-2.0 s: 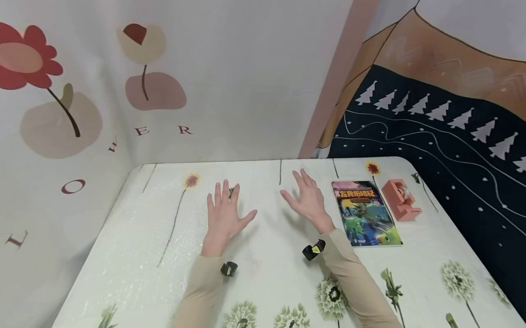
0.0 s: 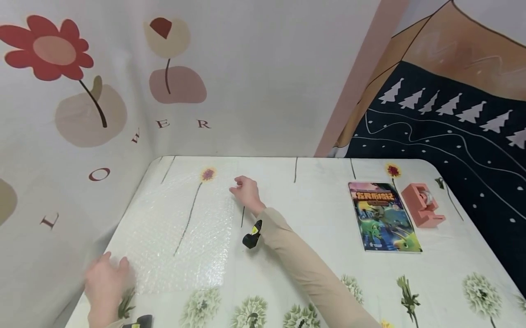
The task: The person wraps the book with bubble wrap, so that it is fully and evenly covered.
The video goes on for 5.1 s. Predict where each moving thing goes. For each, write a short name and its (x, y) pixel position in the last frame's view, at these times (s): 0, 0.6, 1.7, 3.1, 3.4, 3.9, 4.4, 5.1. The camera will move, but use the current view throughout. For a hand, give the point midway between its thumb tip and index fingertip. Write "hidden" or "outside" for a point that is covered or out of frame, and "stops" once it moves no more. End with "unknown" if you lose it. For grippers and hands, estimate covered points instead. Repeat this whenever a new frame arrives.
clear bubble wrap sheet: (179, 233) (179, 234) (177, 233) (224, 230) (237, 229) (255, 229) (273, 228) (293, 227)
left hand: (106, 260) (96, 274) (91, 265) (144, 238) (158, 233) (177, 228) (196, 224) (218, 224)
right hand: (225, 184) (227, 185) (219, 179) (284, 190) (297, 196) (316, 202) (334, 204) (352, 210)

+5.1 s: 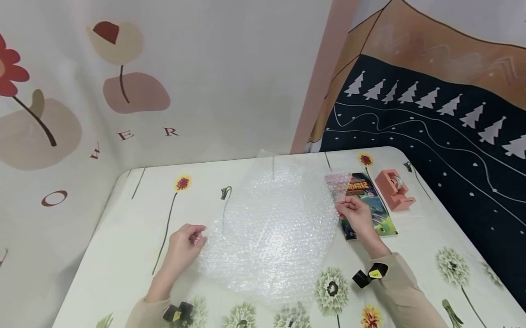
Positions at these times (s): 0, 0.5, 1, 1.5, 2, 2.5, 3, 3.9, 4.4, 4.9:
colorful illustrated book: (361, 205) (361, 205) (361, 205) (361, 205) (361, 205) (361, 205) (361, 205) (359, 205) (362, 207) (372, 207)
left hand: (196, 235) (200, 236) (197, 238) (203, 232) (246, 219) (286, 218) (325, 224) (341, 228) (338, 226) (343, 229)
right hand: (330, 204) (331, 207) (331, 210) (336, 207) (346, 204) (364, 206) (376, 209) (383, 217) (380, 214) (398, 215)

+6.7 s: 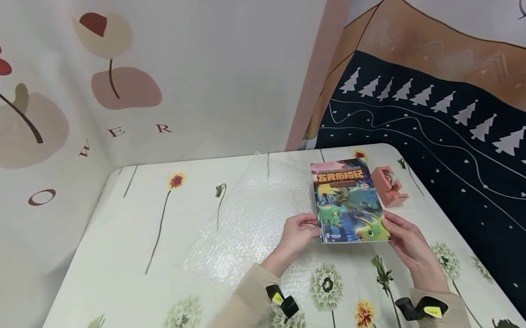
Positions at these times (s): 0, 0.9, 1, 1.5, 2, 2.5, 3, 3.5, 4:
colorful illustrated book: (349, 200) (305, 204) (300, 206) (279, 214) (274, 221) stops
left hand: (314, 227) (272, 233) (267, 235) (246, 243) (240, 246) (241, 247) (241, 248) (243, 222) (253, 215)
right hand: (374, 217) (329, 219) (322, 220) (300, 229) (293, 238) (292, 239) (291, 240) (292, 244) (280, 294)

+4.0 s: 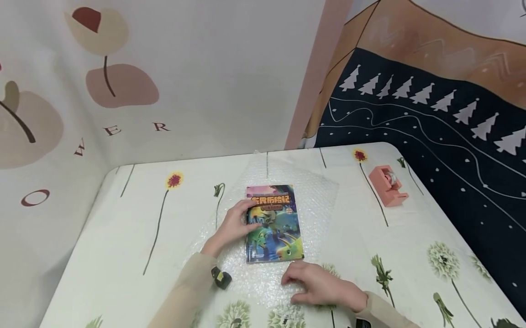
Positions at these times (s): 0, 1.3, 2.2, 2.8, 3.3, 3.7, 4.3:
clear bubble wrap sheet: (268, 230) (267, 224) (267, 220) stops
left hand: (252, 215) (252, 218) (249, 224) (257, 230) stops
right hand: (279, 295) (275, 266) (273, 236) (274, 235) (274, 222) (269, 185) (267, 163)

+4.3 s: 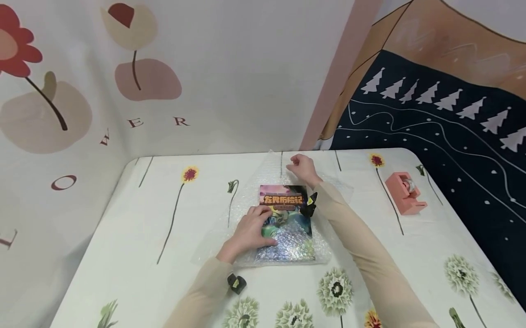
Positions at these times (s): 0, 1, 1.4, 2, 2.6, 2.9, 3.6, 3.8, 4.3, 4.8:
right hand: (282, 163) (281, 155) (281, 159) (282, 175) (279, 199) (279, 206) (278, 211) (278, 211) (307, 189) (345, 179)

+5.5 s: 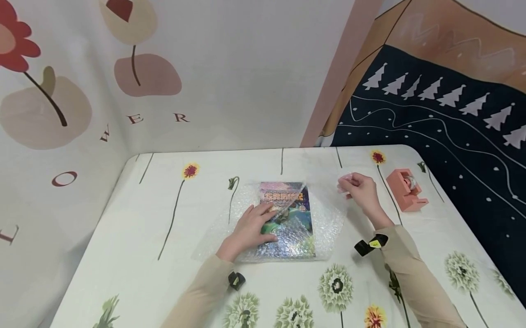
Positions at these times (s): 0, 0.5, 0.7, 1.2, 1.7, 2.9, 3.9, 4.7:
right hand: (333, 180) (306, 174) (295, 176) (274, 184) (270, 191) (279, 212) (286, 217) (285, 217)

